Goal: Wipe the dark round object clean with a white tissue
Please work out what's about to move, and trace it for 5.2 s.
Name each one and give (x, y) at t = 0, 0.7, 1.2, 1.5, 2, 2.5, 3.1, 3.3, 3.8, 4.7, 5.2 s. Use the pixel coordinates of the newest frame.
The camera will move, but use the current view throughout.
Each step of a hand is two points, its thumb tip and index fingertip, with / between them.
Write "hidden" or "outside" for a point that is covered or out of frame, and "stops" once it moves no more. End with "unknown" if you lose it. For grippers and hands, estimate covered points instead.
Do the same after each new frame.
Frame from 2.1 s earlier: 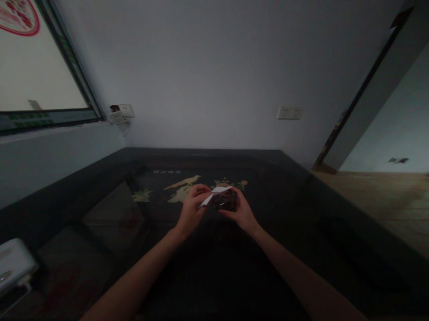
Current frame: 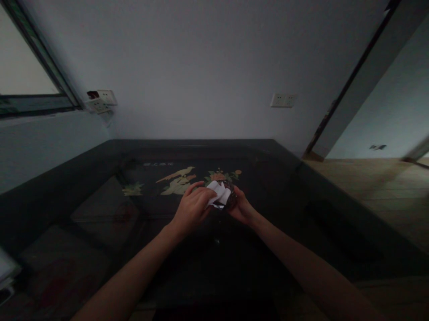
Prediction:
white tissue: (218, 193) (218, 201) (219, 204) (216, 202) (213, 192) (214, 206) (218, 207) (218, 208) (219, 207) (225, 206) (231, 207)
left hand: (210, 202)/(218, 197) (215, 206)/(224, 200) (215, 214)/(220, 207) (214, 209)/(218, 198) (209, 195)/(208, 191) (215, 208)/(217, 202) (214, 210)/(224, 201) (217, 214)/(224, 205) (217, 212)/(227, 206) (221, 212)/(226, 210) (225, 221)/(234, 203)

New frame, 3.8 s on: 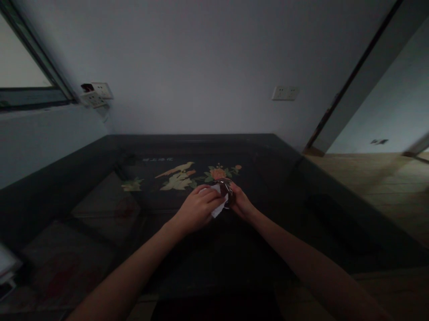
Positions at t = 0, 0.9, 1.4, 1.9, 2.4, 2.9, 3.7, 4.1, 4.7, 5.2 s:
white tissue: (219, 202) (225, 201) (230, 202) (229, 203) (224, 202) (232, 203) (227, 203) (223, 198) (229, 202) (225, 202)
left hand: (216, 207)/(227, 201) (221, 207)/(226, 204) (225, 215)/(233, 198) (225, 212)/(229, 203) (220, 208)/(225, 201) (230, 214)/(232, 198) (226, 213)/(229, 200) (221, 209)/(228, 201) (228, 211)/(232, 199) (229, 218)/(228, 202)

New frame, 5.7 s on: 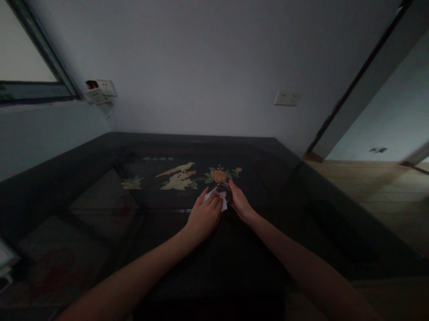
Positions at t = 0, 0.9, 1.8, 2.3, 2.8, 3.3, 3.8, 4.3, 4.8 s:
white tissue: (220, 199) (224, 205) (224, 207) (222, 202) (221, 205) (227, 203) (227, 204) (227, 200) (225, 200)
left hand: (221, 212)/(226, 201) (220, 211)/(227, 204) (225, 203)/(229, 206) (218, 208)/(225, 203) (223, 200)/(230, 199) (220, 211)/(230, 206) (219, 213)/(228, 204) (225, 208)/(234, 202) (223, 207)/(227, 202)

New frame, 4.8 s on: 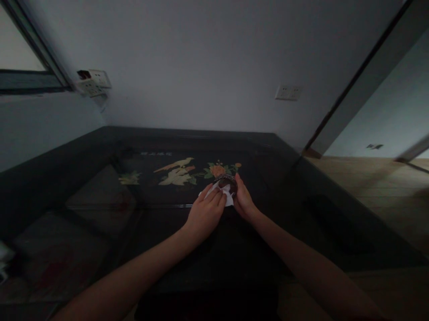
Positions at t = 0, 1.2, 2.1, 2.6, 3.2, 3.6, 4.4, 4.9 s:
right hand: (235, 174)/(223, 180) (231, 177)/(220, 183) (229, 177)/(221, 187) (228, 178)/(219, 188) (230, 175)/(221, 184) (229, 174)/(216, 180) (235, 175)/(220, 172) (228, 178)/(219, 187)

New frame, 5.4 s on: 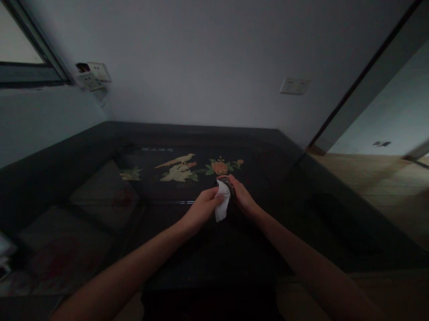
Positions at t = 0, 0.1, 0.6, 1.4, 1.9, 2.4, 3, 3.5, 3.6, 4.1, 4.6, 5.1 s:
white tissue: (222, 200) (221, 198) (225, 194) (227, 197) (227, 194) (223, 193) (222, 199) (225, 191) (225, 190) (225, 197) (225, 192) (220, 192)
left hand: (225, 197)/(232, 199) (224, 193)/(232, 192) (222, 204)/(229, 202) (227, 205)/(235, 203) (223, 207)/(230, 205) (219, 206)/(227, 199) (227, 202)/(233, 196) (221, 199)/(227, 196) (221, 197)/(228, 193) (226, 203)/(230, 207) (220, 205)/(229, 204) (219, 205)/(227, 199)

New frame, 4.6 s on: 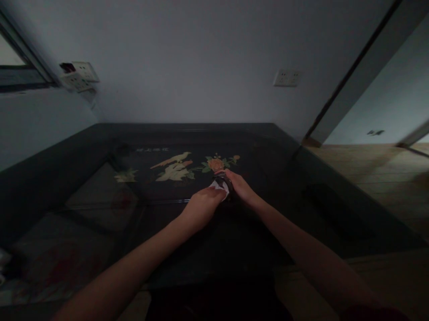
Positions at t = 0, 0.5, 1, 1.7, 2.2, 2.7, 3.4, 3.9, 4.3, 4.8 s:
left hand: (217, 201)/(226, 199) (216, 201)/(224, 195) (224, 190)/(226, 191) (217, 198)/(223, 189) (223, 194)/(230, 196) (219, 202)/(227, 195) (224, 200)/(230, 204) (219, 203)/(227, 200) (219, 199)/(224, 192) (226, 198)/(231, 197)

